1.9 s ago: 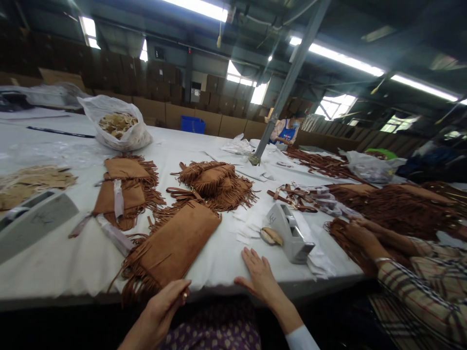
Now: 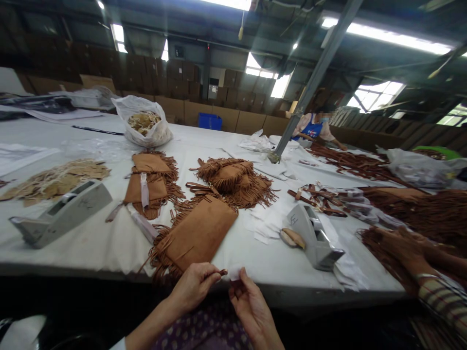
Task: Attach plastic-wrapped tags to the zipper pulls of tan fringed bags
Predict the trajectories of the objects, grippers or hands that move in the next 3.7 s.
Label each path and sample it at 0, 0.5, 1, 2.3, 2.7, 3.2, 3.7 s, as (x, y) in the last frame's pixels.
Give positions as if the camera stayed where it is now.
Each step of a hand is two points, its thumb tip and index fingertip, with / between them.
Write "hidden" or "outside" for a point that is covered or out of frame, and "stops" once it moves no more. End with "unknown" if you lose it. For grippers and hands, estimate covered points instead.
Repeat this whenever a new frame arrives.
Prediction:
translucent white wrapper: (233, 273) (233, 275) (225, 280) (228, 281) (227, 278) (228, 279) (233, 277)
right hand: (241, 268)/(240, 271) (240, 269)/(239, 270) (231, 273)/(227, 275) (234, 277)/(228, 276) (233, 276)/(228, 274) (233, 274)/(231, 275) (238, 271)/(236, 272)

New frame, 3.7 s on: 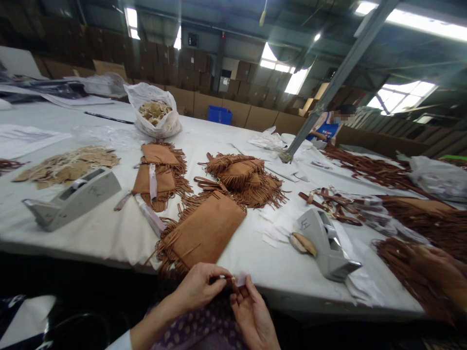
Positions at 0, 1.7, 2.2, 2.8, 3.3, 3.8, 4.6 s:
tan fringed bag: (207, 231) hidden hidden (211, 226) (206, 232) (202, 240) (201, 240)
translucent white wrapper: (240, 280) hidden hidden (166, 307) (168, 316) (162, 306) (160, 319)

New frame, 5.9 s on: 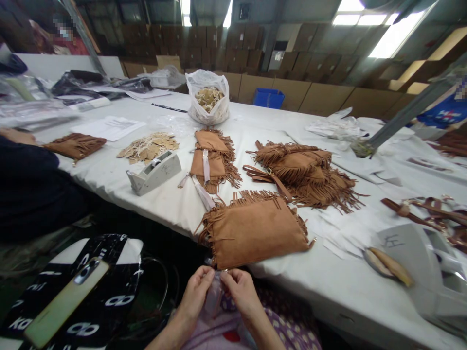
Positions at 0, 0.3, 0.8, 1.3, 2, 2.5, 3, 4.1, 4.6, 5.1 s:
translucent white wrapper: (215, 291) (214, 281) (213, 291) (210, 294) (215, 281) (214, 282) (214, 283) (211, 294) (214, 286) (213, 286)
left hand: (215, 269)/(217, 276) (220, 276)/(221, 291) (218, 280)/(222, 289) (215, 282)/(220, 288) (222, 278)/(216, 290) (222, 283)/(220, 291) (215, 280)/(218, 290) (213, 284)/(218, 297) (218, 286)/(220, 295) (215, 284)/(219, 286)
right hand: (219, 269)/(223, 283) (220, 271)/(220, 285) (221, 273)/(221, 287) (221, 276)/(220, 287) (219, 274)/(220, 286) (221, 272)/(219, 287) (220, 280)/(215, 286) (221, 275)/(224, 285) (219, 274)/(220, 289) (216, 277)/(217, 292)

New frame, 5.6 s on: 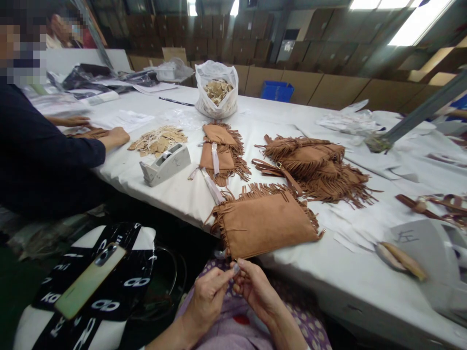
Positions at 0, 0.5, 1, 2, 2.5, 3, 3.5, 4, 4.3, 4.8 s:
translucent white wrapper: (235, 270) (222, 281) (235, 273) hidden hidden (238, 276) stops
piece of clear tape: hidden hidden hidden outside outside outside (265, 295) (237, 277) stops
left hand: (226, 280)/(238, 274) (201, 303)/(212, 303) (240, 269)/(236, 284) unknown
right hand: (238, 259)/(235, 269) (233, 261)/(235, 276) (234, 262)/(236, 275) outside outside outside (269, 292)/(264, 299) (238, 274)/(239, 285) stops

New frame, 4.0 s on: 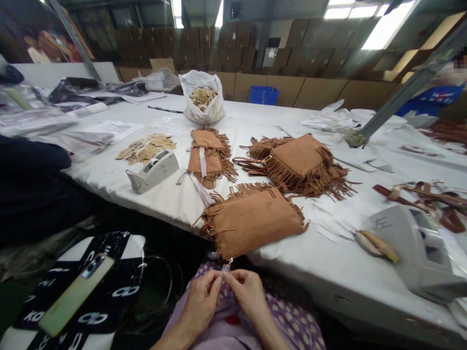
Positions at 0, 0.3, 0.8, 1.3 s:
right hand: (224, 271)/(226, 283) (222, 270)/(227, 284) (223, 271)/(226, 282) (239, 266)/(235, 267)

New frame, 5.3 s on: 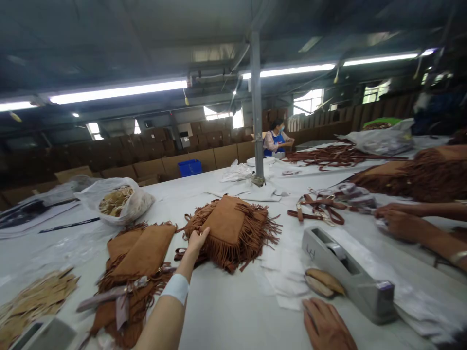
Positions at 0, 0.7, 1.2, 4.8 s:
tan fringed bag: (226, 222) (226, 340) outside hidden
left hand: (210, 226)/(209, 230) outside outside unknown
right hand: (309, 311)/(302, 302) (305, 312)/(298, 303) outside/(229, 331) (398, 300)/(392, 299)

